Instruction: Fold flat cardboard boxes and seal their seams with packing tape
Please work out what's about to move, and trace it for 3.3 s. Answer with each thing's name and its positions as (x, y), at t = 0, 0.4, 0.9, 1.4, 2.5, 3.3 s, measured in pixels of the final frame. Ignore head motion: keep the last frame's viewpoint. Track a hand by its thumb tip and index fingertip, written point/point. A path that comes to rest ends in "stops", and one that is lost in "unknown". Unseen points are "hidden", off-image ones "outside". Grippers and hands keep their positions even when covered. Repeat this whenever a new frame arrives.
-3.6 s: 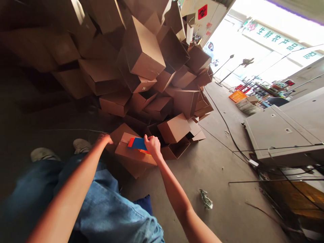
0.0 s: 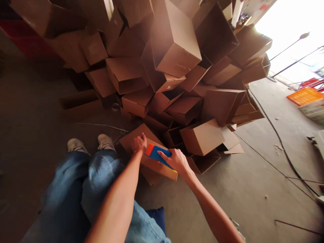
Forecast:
blue and orange tape dispenser: (159, 155) (180, 162) (218, 182) (220, 184) (206, 182) (189, 177)
right hand: (159, 152)/(165, 157) (180, 156)/(187, 166) (217, 181)/(219, 185) (220, 183)/(223, 187) (206, 180)/(211, 187) (185, 172)/(193, 181)

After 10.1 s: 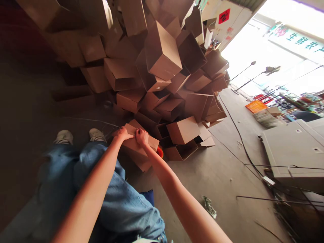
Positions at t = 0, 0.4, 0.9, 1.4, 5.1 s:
left hand: (134, 137)/(125, 128) (131, 135)/(125, 128) (124, 128)/(123, 130) (134, 135)/(123, 129) (133, 135)/(126, 129)
right hand: (138, 129)/(137, 132) (138, 129)/(137, 132) (137, 129)/(137, 133) (138, 130)/(137, 132) (165, 141)/(164, 139)

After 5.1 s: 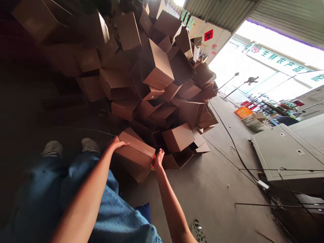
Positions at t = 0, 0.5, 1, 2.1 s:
left hand: (128, 144)/(121, 138) (129, 144)/(121, 138) (129, 144)/(120, 138) (122, 135)/(118, 141)
right hand: (161, 149)/(159, 147) (150, 152)/(148, 154) stops

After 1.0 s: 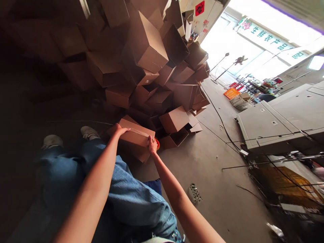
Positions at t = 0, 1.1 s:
left hand: (131, 130)/(120, 125) (123, 122)/(119, 129)

